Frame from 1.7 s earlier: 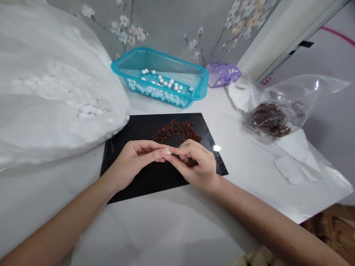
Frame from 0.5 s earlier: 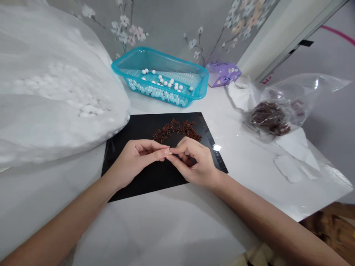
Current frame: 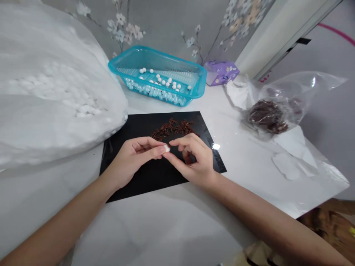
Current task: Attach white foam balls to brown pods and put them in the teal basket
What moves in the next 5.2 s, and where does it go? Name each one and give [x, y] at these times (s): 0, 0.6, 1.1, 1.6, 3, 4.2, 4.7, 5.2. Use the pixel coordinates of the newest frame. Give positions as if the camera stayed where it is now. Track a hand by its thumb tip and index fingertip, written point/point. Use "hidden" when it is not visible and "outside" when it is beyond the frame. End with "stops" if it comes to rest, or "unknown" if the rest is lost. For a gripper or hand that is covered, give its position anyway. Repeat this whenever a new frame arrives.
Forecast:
white foam ball: [167, 149] [166, 151] [167, 150] [166, 151] [164, 150] [166, 141] hidden hidden
left hand: [165, 150]/[166, 149] [166, 152]/[167, 151] [165, 151]/[167, 148] [166, 151]/[168, 150] [165, 153]/[162, 146] [158, 144]/[161, 138] [150, 142]/[154, 138] [146, 143]/[150, 137]
right hand: [167, 155]/[170, 148] [168, 158]/[166, 159] [168, 155]/[171, 151] [167, 157]/[169, 157] [170, 154]/[168, 156] [171, 146]/[168, 140] [154, 76]/[158, 59] [79, 117]/[80, 116]

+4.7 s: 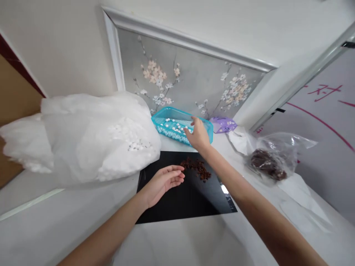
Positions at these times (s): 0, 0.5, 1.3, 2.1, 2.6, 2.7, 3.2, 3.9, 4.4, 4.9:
white foam ball: hidden hidden [168, 159] [174, 163] [181, 167] [181, 166] [182, 168] [183, 169] stops
left hand: [181, 172]/[184, 169] [179, 172]/[182, 168] [168, 160]/[169, 159] [176, 164]/[175, 159] [184, 170]/[181, 165] [183, 170]/[181, 166] [184, 171]/[182, 167] [185, 173]/[183, 168] [186, 175]/[184, 170] [186, 175]/[184, 171]
right hand: [184, 128]/[188, 119] [138, 149]/[136, 148] [188, 167]/[185, 159] [185, 169]/[185, 170] [187, 166]/[186, 169] [187, 166]/[186, 169] [187, 167]/[187, 171] [187, 168]/[189, 173] stops

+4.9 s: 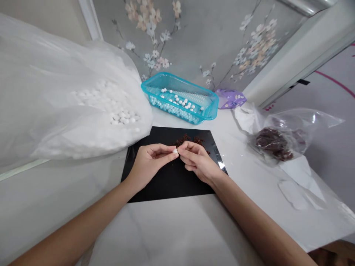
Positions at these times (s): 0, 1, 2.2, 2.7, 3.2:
white foam ball: [175, 151] [175, 148] [196, 118] hidden hidden
left hand: [178, 155]/[176, 150] [174, 147]/[177, 147] [169, 142]/[175, 147] [168, 143]/[175, 149] [155, 136]/[165, 136]
right hand: [179, 149]/[182, 153] [181, 147]/[178, 145] [196, 121]/[194, 115] [140, 113]/[138, 111] [150, 120]/[149, 117]

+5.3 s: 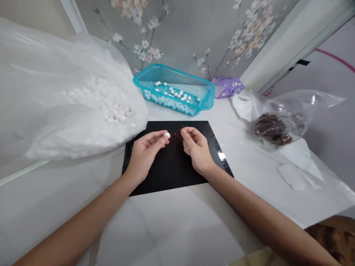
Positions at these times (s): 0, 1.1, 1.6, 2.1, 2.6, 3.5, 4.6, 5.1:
white foam ball: [167, 135] [171, 139] [172, 141] [173, 142] [174, 140] [192, 99] hidden hidden
white foam ball: hidden hidden hidden hidden hidden hidden [144, 102] [170, 137]
small brown pod: [180, 132] [175, 138] [176, 139] [176, 142] hidden hidden hidden hidden
left hand: [171, 140]/[171, 135] [173, 142]/[171, 136] [174, 146]/[173, 139] [175, 147]/[174, 141] [172, 141]/[174, 139] [159, 130]/[174, 142] [158, 130]/[167, 136] [169, 137]/[171, 138]
right hand: [181, 130]/[181, 134] [178, 137]/[176, 140] [178, 140]/[180, 143] [178, 141]/[181, 143] [180, 134]/[183, 140] [192, 102]/[192, 97] [144, 107]/[145, 105] [173, 142]/[171, 135]

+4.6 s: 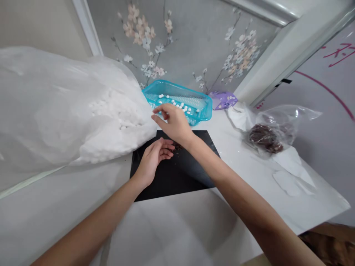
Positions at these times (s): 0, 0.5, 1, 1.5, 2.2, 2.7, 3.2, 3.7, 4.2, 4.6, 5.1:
white foam ball: [153, 114] [175, 144] [174, 142] [176, 145] [177, 146] stops
left hand: [165, 138]/[173, 144] [175, 145]/[177, 145] [174, 143]/[175, 142] [177, 146]/[178, 142] [178, 148]/[179, 143] [178, 148]/[179, 144] [178, 149]/[179, 145] [179, 150]/[180, 146] [179, 150]/[180, 146] [177, 145]/[180, 145] [177, 145]/[179, 152]
right hand: [153, 118]/[154, 116] [179, 149]/[177, 143] [182, 146]/[182, 149] [184, 144]/[184, 148] [183, 145]/[183, 149] [183, 145]/[183, 150] [183, 146]/[184, 151] [183, 146]/[185, 151] [182, 146]/[184, 151] [185, 144]/[186, 147] [178, 152]/[180, 148]

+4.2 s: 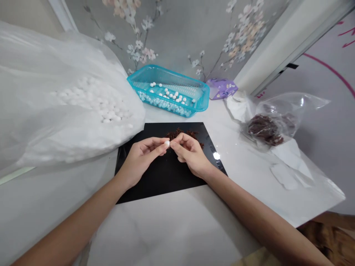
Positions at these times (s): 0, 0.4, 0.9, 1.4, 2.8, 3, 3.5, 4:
white foam ball: [167, 143] [167, 141] [167, 144] [168, 146] [167, 145] [167, 145] [191, 95] hidden
left hand: [168, 146]/[170, 141] [166, 141]/[170, 141] [166, 141]/[169, 149] [167, 143]/[172, 150] [167, 142]/[169, 154] [167, 142]/[170, 153] [154, 134]/[168, 147] [148, 132]/[167, 148]
right hand: [171, 143]/[175, 147] [175, 139]/[177, 143] [167, 149]/[170, 144] [169, 151]/[172, 155] [169, 150]/[171, 153] [169, 150]/[170, 152] [191, 99]/[190, 96] [129, 100]/[139, 111]

